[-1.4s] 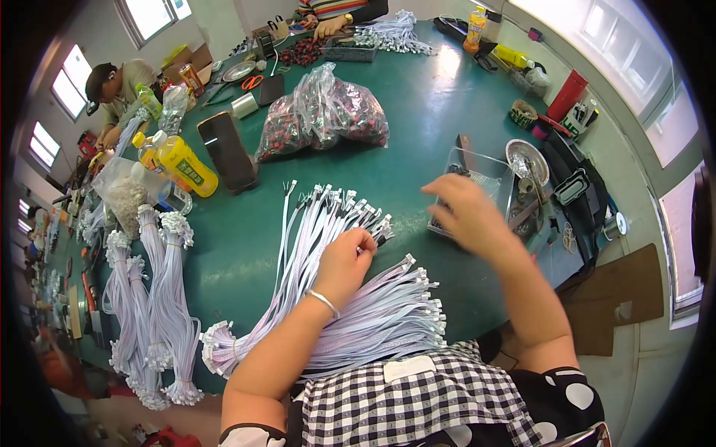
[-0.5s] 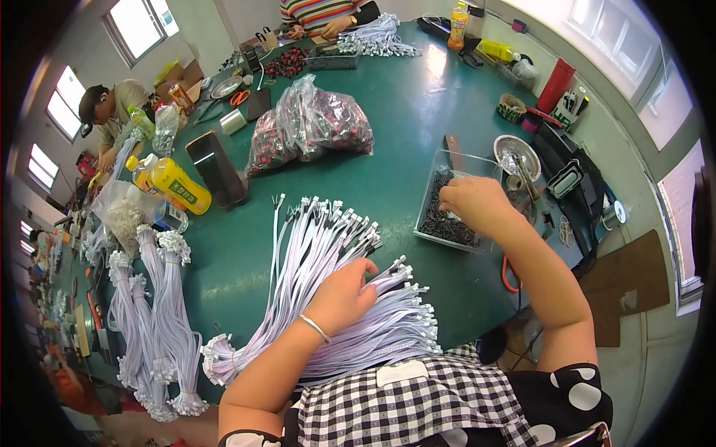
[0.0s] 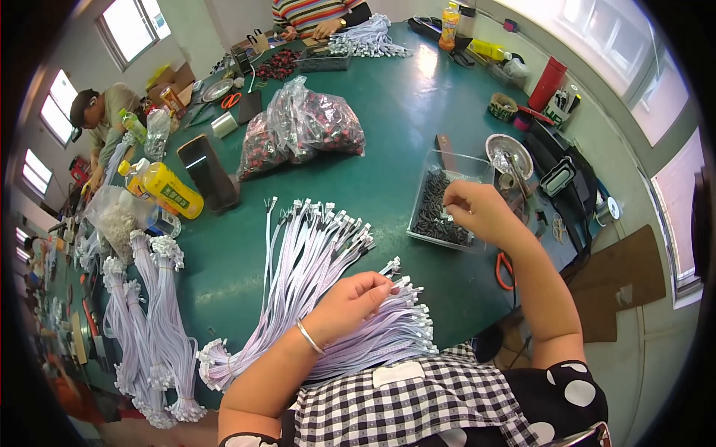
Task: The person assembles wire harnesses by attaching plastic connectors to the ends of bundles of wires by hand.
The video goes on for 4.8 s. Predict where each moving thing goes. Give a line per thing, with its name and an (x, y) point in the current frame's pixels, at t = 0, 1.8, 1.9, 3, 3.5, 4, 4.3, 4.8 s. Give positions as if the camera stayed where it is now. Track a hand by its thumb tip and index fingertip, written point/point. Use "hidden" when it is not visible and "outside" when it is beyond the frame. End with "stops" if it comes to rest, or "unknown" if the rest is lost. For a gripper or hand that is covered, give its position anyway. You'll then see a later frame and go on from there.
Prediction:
left hand: (390, 291)/(392, 292) (369, 277)/(376, 271) (369, 276)/(376, 271) (377, 290)/(381, 275) (374, 288)/(371, 259) (367, 283)/(369, 258) (364, 282)/(367, 258) (358, 274)/(359, 252)
right hand: (448, 211)/(449, 208) (390, 267)/(389, 261) (391, 266)/(390, 260) (391, 271)/(389, 268) (382, 281)/(381, 277) (398, 312)/(400, 303) (397, 312)/(399, 306) (380, 298)/(375, 282)

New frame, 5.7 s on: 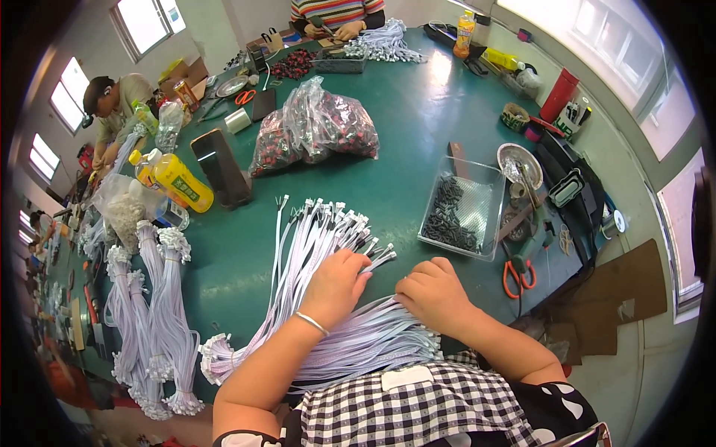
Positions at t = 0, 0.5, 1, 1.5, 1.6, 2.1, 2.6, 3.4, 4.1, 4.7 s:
small black sleeve: hidden hidden hidden hidden hidden hidden (401, 274) (379, 264) (374, 270) (380, 272)
left hand: (366, 274)/(366, 261) (373, 272)/(375, 265) (373, 270)/(364, 261) (386, 256)/(397, 246) (383, 253)/(394, 248) (365, 257)/(370, 249) (365, 272)/(365, 269) (366, 279)/(365, 277) stops
right hand: (400, 296)/(404, 292) (445, 217)/(440, 202) (448, 213)/(459, 207) (466, 207)/(464, 200) (454, 210)/(454, 195) (455, 209)/(455, 204) (406, 275)/(401, 271) (387, 264)/(383, 261) (382, 270)/(376, 267) (384, 274)/(384, 271)

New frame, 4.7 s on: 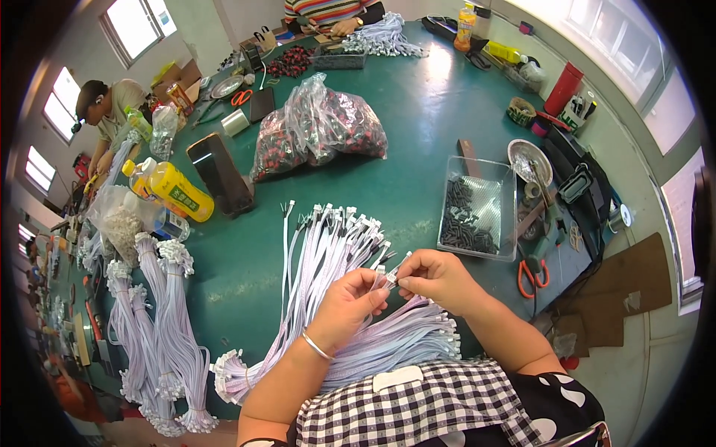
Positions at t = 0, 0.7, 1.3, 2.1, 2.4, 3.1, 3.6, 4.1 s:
left hand: (384, 291)/(383, 284) (391, 301)/(390, 278) (376, 272)/(388, 270) (379, 285)/(381, 279) (381, 283)/(378, 279) (378, 281)/(377, 277) (379, 282)/(383, 277) (380, 283)/(384, 279)
right hand: (400, 282)/(400, 279) (397, 295)/(391, 269) (413, 268)/(401, 242) (448, 209)/(450, 198) (460, 218)/(462, 213) (464, 214)/(456, 214) (403, 265)/(397, 256) (395, 265)/(390, 260)

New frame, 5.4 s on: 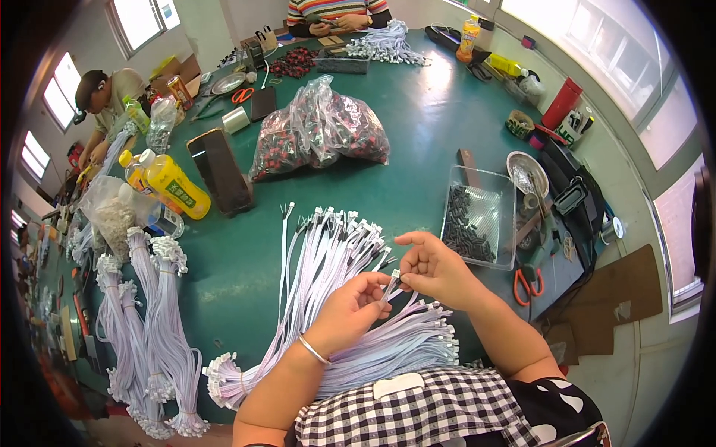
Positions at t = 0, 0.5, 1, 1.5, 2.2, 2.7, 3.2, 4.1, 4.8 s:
bundle of white ribbon wires: (313, 296) (315, 297) (310, 297) (307, 286) (317, 302) (299, 325) (325, 322) (329, 315) (322, 300)
small black sleeve: hidden hidden hidden hidden (456, 264) hidden hidden hidden (422, 297)
left hand: (383, 304)/(390, 282) (383, 302)/(378, 271) (376, 308)/(373, 297) (350, 296)/(352, 291) (393, 322)/(389, 309) (406, 311)/(410, 302) (423, 306)/(421, 296) (423, 284)/(418, 284) (395, 300)/(397, 297)
right hand: (404, 279)/(396, 243) (396, 290)/(384, 252) (460, 242)/(455, 225) (455, 236)/(462, 228) (466, 268)/(462, 257) (455, 280)/(451, 274) (469, 265)/(467, 257) (447, 293)/(445, 287) (434, 298)/(429, 294)

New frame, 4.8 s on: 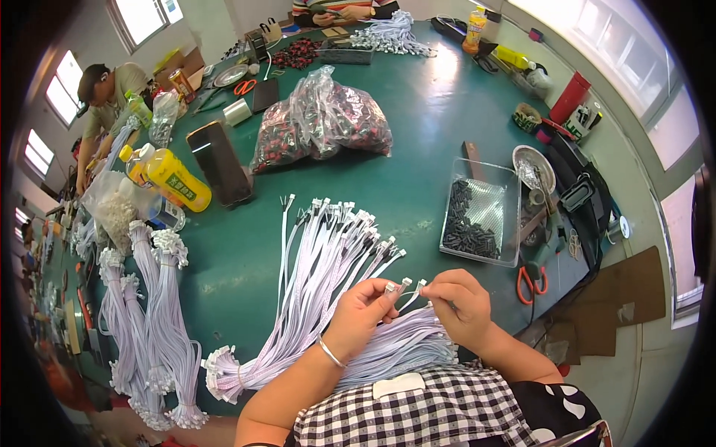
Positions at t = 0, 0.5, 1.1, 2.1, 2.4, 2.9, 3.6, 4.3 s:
bundle of white ribbon wires: (319, 293) (318, 294) (319, 296) (319, 297) (318, 296) (320, 298) (319, 317) (311, 315)
small black sleeve: (421, 292) (406, 290) (404, 292) (402, 295) (403, 294) (404, 296) hidden hidden
left hand: (393, 295)/(396, 292) (395, 298)/(394, 293) (395, 303)/(394, 296) (396, 303)/(393, 295) (395, 302)/(392, 294) (399, 303)/(395, 295) (402, 302)/(405, 287) (379, 266)/(379, 252)
right hand: (434, 293)/(428, 289) (416, 293)/(413, 285) (411, 295)/(409, 287) (409, 297)/(408, 291) (411, 294)/(409, 289) (413, 297)/(410, 291) (427, 294)/(426, 289) (405, 266)/(397, 254)

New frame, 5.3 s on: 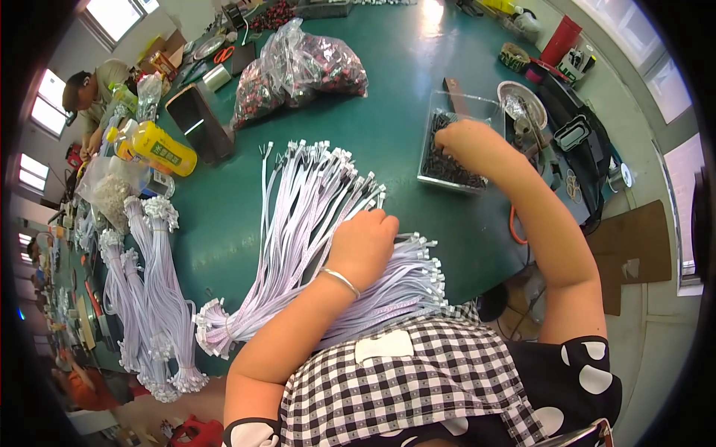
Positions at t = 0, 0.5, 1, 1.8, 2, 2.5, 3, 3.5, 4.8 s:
bundle of white ribbon wires: (308, 248) (290, 242) (291, 243) (294, 242) stops
small black sleeve: hidden hidden hidden hidden hidden (388, 221) (385, 232) (381, 234) (377, 236)
left hand: (386, 236)/(389, 231) (360, 231)/(366, 225) (364, 232)/(360, 227) (367, 235)/(369, 232) (375, 241)/(376, 244) (369, 241)/(371, 245) (372, 242)/(373, 244) (372, 242)/(370, 242) (372, 240)/(369, 238)
right hand: (450, 151)/(449, 148) (444, 269)/(435, 265) (418, 298)/(407, 294) (422, 314)/(412, 312) (410, 248)/(403, 239) (394, 221)/(392, 214) (391, 236)/(389, 228) (388, 237)/(386, 229) (387, 237)/(382, 231)

